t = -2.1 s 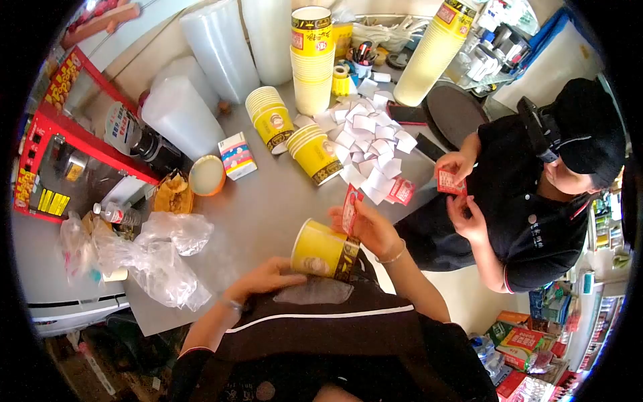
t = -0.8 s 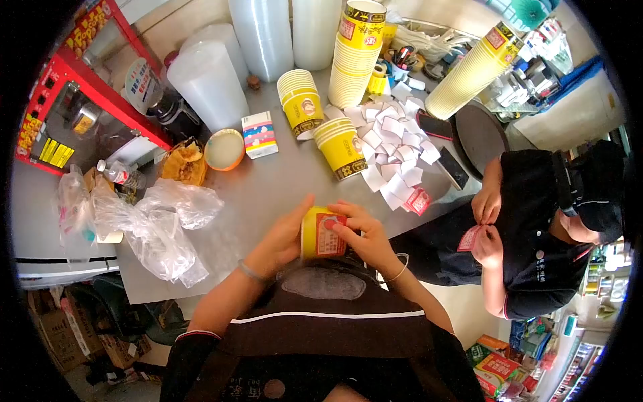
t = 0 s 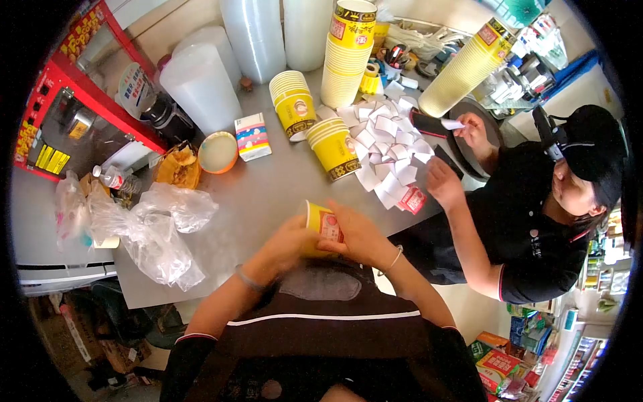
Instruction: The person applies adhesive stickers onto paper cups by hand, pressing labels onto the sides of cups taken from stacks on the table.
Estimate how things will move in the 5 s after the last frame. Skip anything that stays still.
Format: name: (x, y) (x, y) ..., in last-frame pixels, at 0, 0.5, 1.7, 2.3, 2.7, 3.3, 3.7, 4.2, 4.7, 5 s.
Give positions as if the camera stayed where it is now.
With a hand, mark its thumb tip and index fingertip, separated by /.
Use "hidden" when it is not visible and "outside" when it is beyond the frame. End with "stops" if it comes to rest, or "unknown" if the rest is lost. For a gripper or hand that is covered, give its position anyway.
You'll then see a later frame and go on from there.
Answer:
yellow paper cup: (321, 227) (327, 216) (353, 21) (353, 21) (353, 21) (353, 21) (353, 21) (353, 21) (353, 21) hidden
short stack of yellow paper cups: (334, 149) (334, 149) (335, 153) (321, 223) (317, 241) (315, 234) (312, 228) (324, 203) (237, 134) (263, 134)
yellow paper cup: hidden hidden hidden (333, 220) (330, 240) (330, 235) (326, 232) (338, 203) (367, 66) (349, 17)
red sticker: (331, 226) (331, 221) (341, 26) (341, 26) (341, 26) (341, 26) (341, 26) (341, 26) (341, 26) hidden
red sticker: hidden hidden (460, 109) (449, 190) (336, 247) (324, 238) (331, 238) (330, 198) (355, 46) (333, 17)
left hand: (325, 234)/(335, 222) (317, 206)/(327, 206) (326, 129)/(329, 135) (302, 230)/(308, 212) (302, 242)/(309, 234) (314, 248)/(313, 231) (315, 246)/(317, 231) (305, 212)/(313, 191) (216, 142)/(213, 126) (237, 137)/(240, 127)
right hand: (322, 247)/(329, 205) (341, 211)/(337, 189) (359, 58)/(378, 27) (460, 190)/(454, 189) (345, 236)/(343, 235) (342, 219)/(361, 193) (319, 256)/(323, 211) (346, 220)/(358, 172) (371, 90)/(413, 44) (343, 13)/outside

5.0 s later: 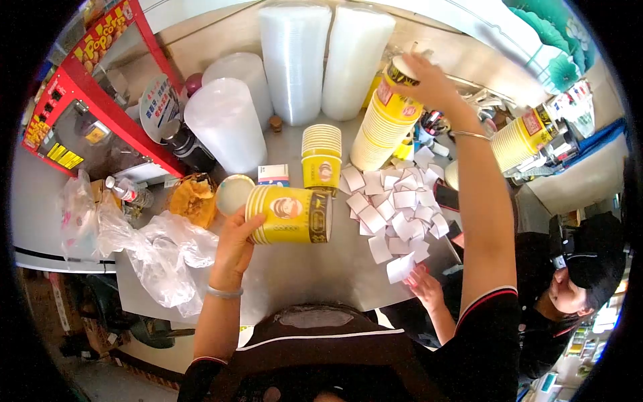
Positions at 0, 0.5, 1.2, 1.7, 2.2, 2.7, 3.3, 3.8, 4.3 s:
short stack of yellow paper cups: (287, 215) (332, 281) (344, 307) (334, 315) (333, 309) (341, 294) (304, 231) (289, 246) (329, 278)
yellow paper cup: hidden (339, 282) (347, 295) (341, 308) (341, 304) (351, 289) (372, 233) (400, 86) (404, 87)
yellow paper cup: hidden hidden hidden hidden hidden hidden hidden (295, 247) (335, 280)
red sticker: (385, 91) (409, 150) (409, 150) (409, 150) (409, 150) (409, 150) (409, 150) hidden hidden
red sticker: hidden (459, 261) (448, 293) (348, 313) (344, 307) (349, 300) (372, 236) (390, 95) (389, 91)
left hand: (260, 216)/(265, 200) (319, 272)/(326, 261) (319, 287)/(335, 294) (318, 313)/(325, 310) (330, 319)/(330, 306) (327, 321)/(328, 311) (288, 234)/(287, 219) (255, 232)/(267, 226) (306, 272)/(315, 267)
right hand: (396, 84)/(408, 56) (357, 285)/(347, 267) (452, 295)/(445, 294) (359, 309)/(352, 312) (367, 301)/(386, 288) (371, 311)/(368, 277) (378, 255)/(406, 222) (397, 82)/(422, 52) (473, 296)/(467, 290)

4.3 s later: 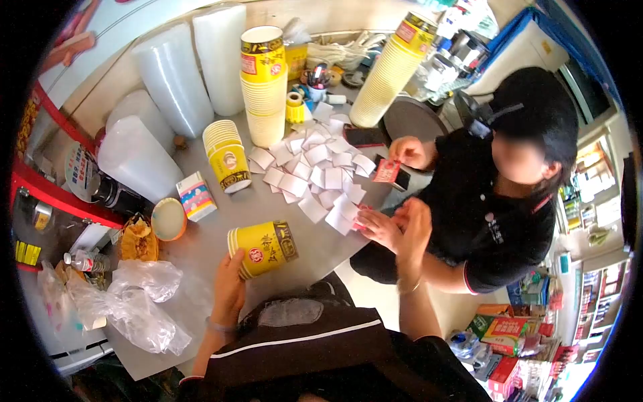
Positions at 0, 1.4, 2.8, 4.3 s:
short stack of yellow paper cups: (262, 248) (274, 281) (222, 197) (282, 274)
yellow paper cup: (268, 247) (287, 278) (287, 174) (262, 52)
red sticker: (387, 171) (286, 276) (284, 176) (253, 61)
red sticker: hidden (407, 225) hidden (398, 207)
left hand: (237, 250)/(246, 244) (270, 290)/(278, 285) (202, 217)/(203, 204) (258, 271)/(270, 264)
right hand: (414, 204)/(407, 202) (290, 276)/(291, 273) (291, 167)/(298, 140) (405, 195)/(402, 206)

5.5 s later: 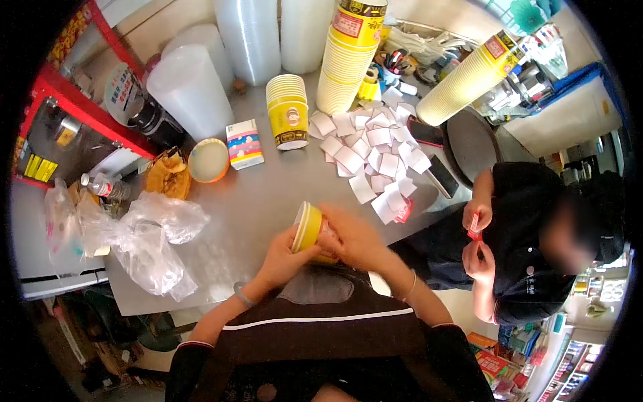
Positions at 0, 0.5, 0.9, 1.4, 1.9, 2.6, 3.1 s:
short stack of yellow paper cups: (313, 232) (316, 208) (316, 192) (240, 172) (272, 197) (331, 252) (315, 255)
yellow paper cup: (318, 234) (322, 211) (321, 198) outside (359, 15) stops
red sticker: (330, 236) (321, 215) (320, 202) outside (342, 19) stops
left hand: (319, 250)/(316, 233) (298, 227)/(311, 223) (296, 213)/(308, 205) (200, 168)/(210, 159) (240, 202)/(249, 192) (311, 243)/(323, 232) (290, 248)/(304, 235)
right hand: (326, 235)/(321, 212) (338, 229)/(342, 175) (338, 205)/(339, 163) outside (373, 70)/(391, 47) (419, 265)/(415, 256) (387, 266)/(381, 257)

